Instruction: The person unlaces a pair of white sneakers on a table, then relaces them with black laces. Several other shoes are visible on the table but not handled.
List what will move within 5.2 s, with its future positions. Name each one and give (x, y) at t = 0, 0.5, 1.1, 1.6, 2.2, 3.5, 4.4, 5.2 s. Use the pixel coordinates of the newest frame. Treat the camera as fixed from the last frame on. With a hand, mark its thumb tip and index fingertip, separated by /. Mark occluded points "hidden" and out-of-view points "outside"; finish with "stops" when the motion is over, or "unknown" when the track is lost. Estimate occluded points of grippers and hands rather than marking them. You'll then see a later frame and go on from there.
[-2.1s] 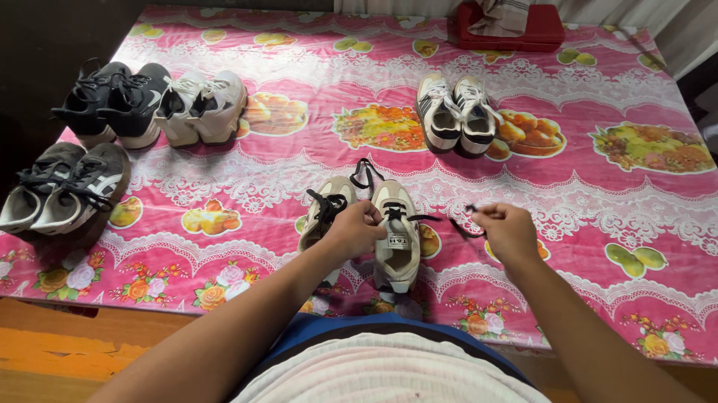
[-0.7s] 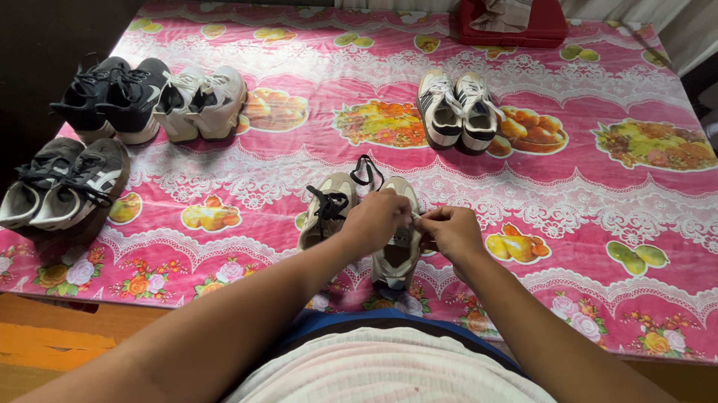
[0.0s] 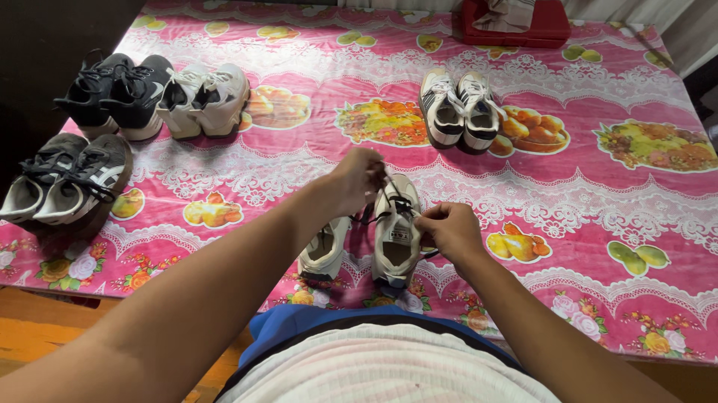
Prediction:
black shoelace: (398, 204) (401, 201) (374, 179) (399, 204) (364, 206) (392, 206) (399, 207) (406, 206)
left hand: (383, 161)/(381, 171) (381, 152)/(388, 157) (411, 219)/(414, 203) (392, 198)/(391, 196) (336, 102)/(331, 91) (380, 218)/(381, 214) stops
right hand: (417, 219)/(420, 225) (417, 218)/(419, 223) (419, 217)/(419, 220) (417, 218)/(421, 223) (415, 219)/(419, 225) (416, 219)/(403, 208) (429, 203)/(438, 187) (469, 197)/(473, 191)

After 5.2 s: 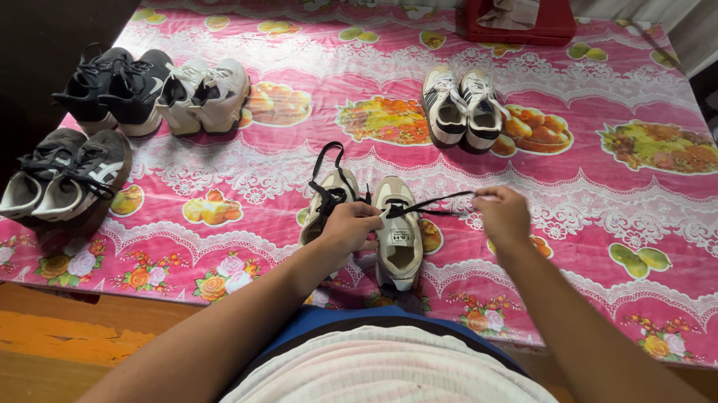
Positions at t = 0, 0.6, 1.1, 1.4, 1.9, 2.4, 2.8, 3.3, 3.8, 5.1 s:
black shoelace: (409, 208) (404, 207) (415, 208) (392, 207) (430, 201) (419, 207) (406, 212) (412, 213) (421, 210) (415, 215)
left hand: (382, 223)/(382, 218) (384, 224)/(384, 220) (385, 224)/(384, 219) (386, 220)/(387, 221) (383, 223)/(383, 217) (399, 223)/(393, 211) (402, 218)/(405, 206) (404, 227)/(408, 212) (412, 221)/(405, 218) (405, 204)/(405, 196)
right hand: (473, 199)/(478, 194) (424, 198)/(428, 200) (458, 201)/(482, 180) (393, 229)/(395, 221) (493, 168)/(494, 171) (447, 219)/(453, 202) (411, 223)/(418, 213) (425, 223)/(423, 225) stops

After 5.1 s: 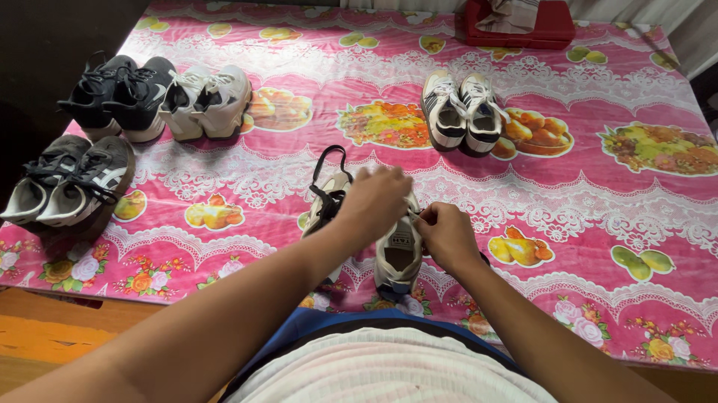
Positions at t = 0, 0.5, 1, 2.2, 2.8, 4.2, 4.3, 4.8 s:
black shoelace: (411, 214) (404, 209) (389, 204) (392, 201) (393, 204) (392, 200) (392, 199) (380, 192)
left hand: (401, 204)/(400, 195) (400, 206)/(398, 202) (352, 174)/(361, 165) (372, 179)/(377, 162) (390, 189)/(391, 188) (397, 218)/(376, 216) (393, 212)/(376, 215) (380, 213)/(386, 210)
right hand: (415, 221)/(420, 227) (416, 220)/(420, 225) (415, 222)/(418, 225) (416, 220)/(421, 223) (416, 220)/(420, 226) (413, 218)/(418, 216) (413, 219)/(418, 208) (393, 216)/(398, 209)

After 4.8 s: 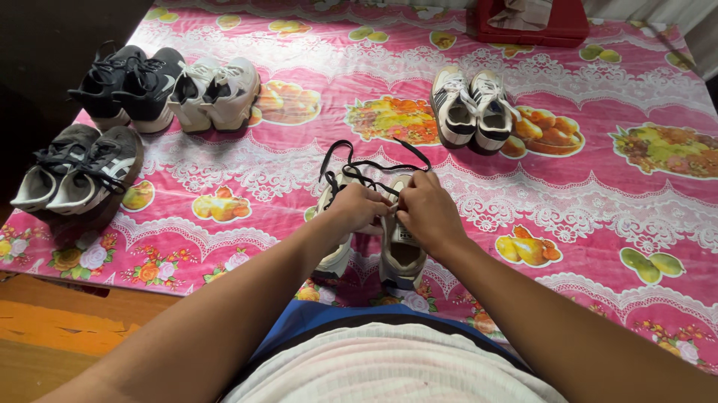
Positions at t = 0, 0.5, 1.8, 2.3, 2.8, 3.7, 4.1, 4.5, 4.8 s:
black shoelace: (387, 190) (401, 199) (403, 198) (409, 198) (409, 200) (421, 197) (385, 192) (423, 192) (455, 193)
right hand: (399, 214)/(405, 207) (434, 202)/(436, 209) (420, 200)/(425, 187) (448, 183)/(455, 181) (431, 201)/(437, 192) (486, 225)/(490, 224) (392, 198)/(399, 194) (478, 114)/(482, 131) (579, 105)/(581, 131)

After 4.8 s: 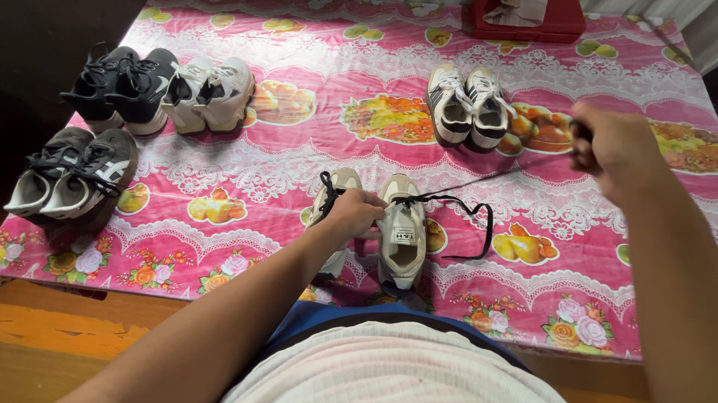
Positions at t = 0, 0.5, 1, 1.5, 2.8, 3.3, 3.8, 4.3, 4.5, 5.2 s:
white and beige sneaker: (402, 232) (402, 232) (401, 235) (402, 233) (406, 245) stops
black shoelace: (451, 194) (443, 228) (448, 247) (437, 230) (437, 225) (448, 241) (448, 213) (444, 243) (440, 205) (440, 230)
left hand: (383, 214)/(387, 210) (383, 213)/(386, 209) (383, 217)/(388, 211) (390, 215)/(389, 213) (392, 227)/(392, 224) stops
right hand: (575, 104)/(578, 131) (438, 187)/(440, 181) (401, 205)/(404, 200) (417, 187)/(427, 189) (441, 190)/(440, 190) (402, 209)/(402, 207) (479, 164)/(470, 163) (407, 209)/(405, 206) (424, 143)/(422, 145) (404, 220)/(397, 216)

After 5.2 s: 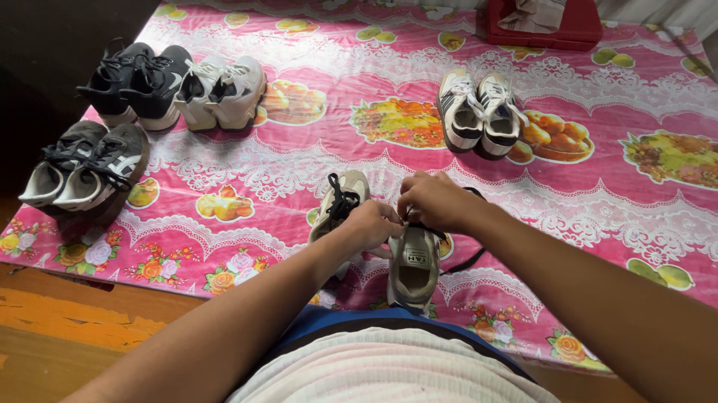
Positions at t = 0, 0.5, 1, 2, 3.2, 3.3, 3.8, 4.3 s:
black shoelace: (449, 235) (436, 221) (442, 224) (448, 228) (474, 233) (475, 222) (489, 216) (471, 226)
right hand: (412, 224)/(406, 220) (430, 194)/(430, 193) (466, 185)/(467, 186) (408, 191)/(405, 191) (448, 208)/(447, 214) (474, 181)/(468, 187) (543, 135)/(540, 144) (442, 192)/(444, 199)

